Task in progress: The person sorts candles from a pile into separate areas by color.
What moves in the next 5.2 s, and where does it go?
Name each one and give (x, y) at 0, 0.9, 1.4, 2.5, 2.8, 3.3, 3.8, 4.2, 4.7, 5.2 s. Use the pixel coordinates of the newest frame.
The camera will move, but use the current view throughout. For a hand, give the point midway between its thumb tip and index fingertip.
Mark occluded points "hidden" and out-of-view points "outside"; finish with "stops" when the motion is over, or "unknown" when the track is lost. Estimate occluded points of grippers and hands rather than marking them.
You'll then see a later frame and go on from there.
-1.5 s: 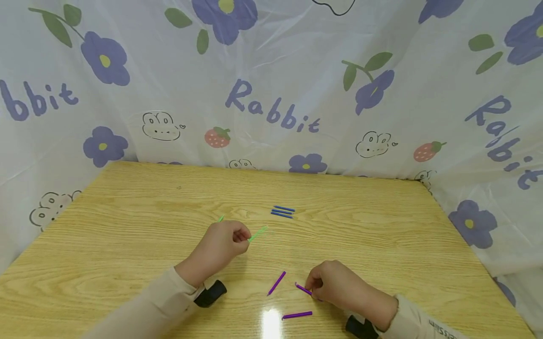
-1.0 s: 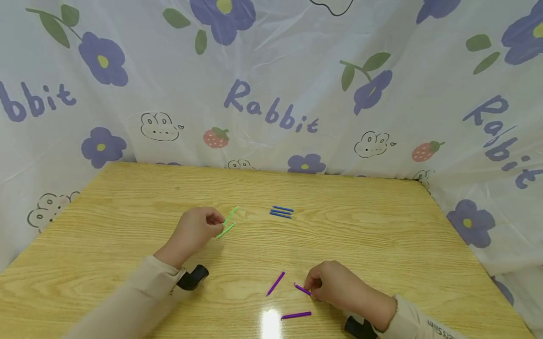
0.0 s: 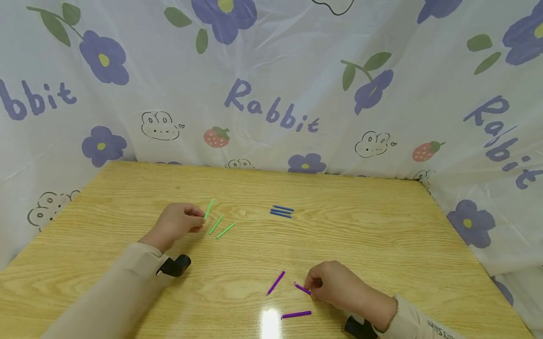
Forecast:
green candle: (209, 209) (206, 214) (208, 218) (212, 221) stops

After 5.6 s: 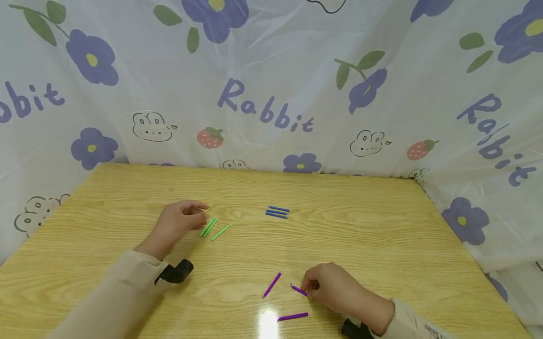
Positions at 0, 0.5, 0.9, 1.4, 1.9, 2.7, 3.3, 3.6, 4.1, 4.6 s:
left hand: (202, 210) (222, 221) (239, 232) (257, 246) (262, 258) (266, 274) (267, 279) stops

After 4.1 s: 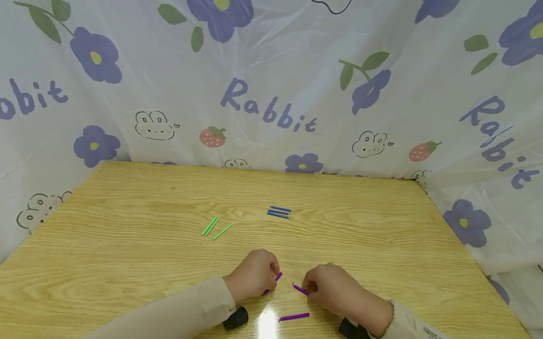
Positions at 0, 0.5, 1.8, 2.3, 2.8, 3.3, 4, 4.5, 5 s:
purple candle: (302, 290) (304, 281) (330, 245) (337, 238) (341, 233) stops
right hand: (301, 293) (301, 283) (323, 245) (330, 239) (333, 234) stops

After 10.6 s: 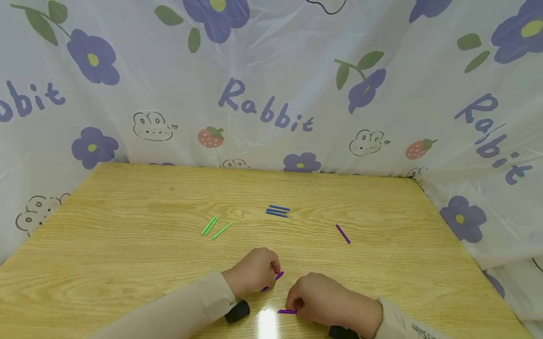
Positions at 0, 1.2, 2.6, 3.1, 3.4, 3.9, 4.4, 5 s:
purple candle: (294, 312) (297, 301) (320, 254) (332, 243) (338, 241) (350, 235) (351, 231) (349, 229)
right hand: (288, 310) (290, 301) (313, 254) (325, 242) (331, 239) (342, 235) (342, 229) (340, 228)

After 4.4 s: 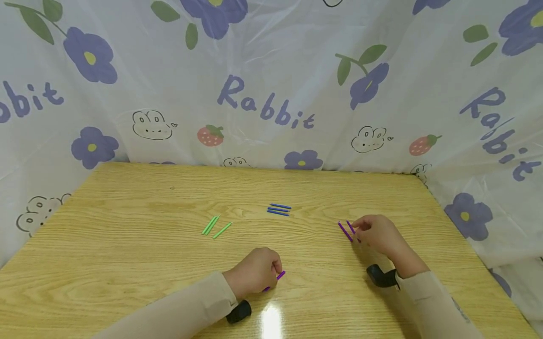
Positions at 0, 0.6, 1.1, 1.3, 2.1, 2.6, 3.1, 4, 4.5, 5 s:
purple candle: (277, 280) (276, 280) (276, 280) (276, 280) (280, 276) (280, 276) (280, 276) (283, 264) (289, 256) (300, 244)
left hand: (269, 277) (269, 278) (269, 277) (269, 277) (269, 278) (267, 278) (267, 277) (276, 259) (283, 251) (292, 239)

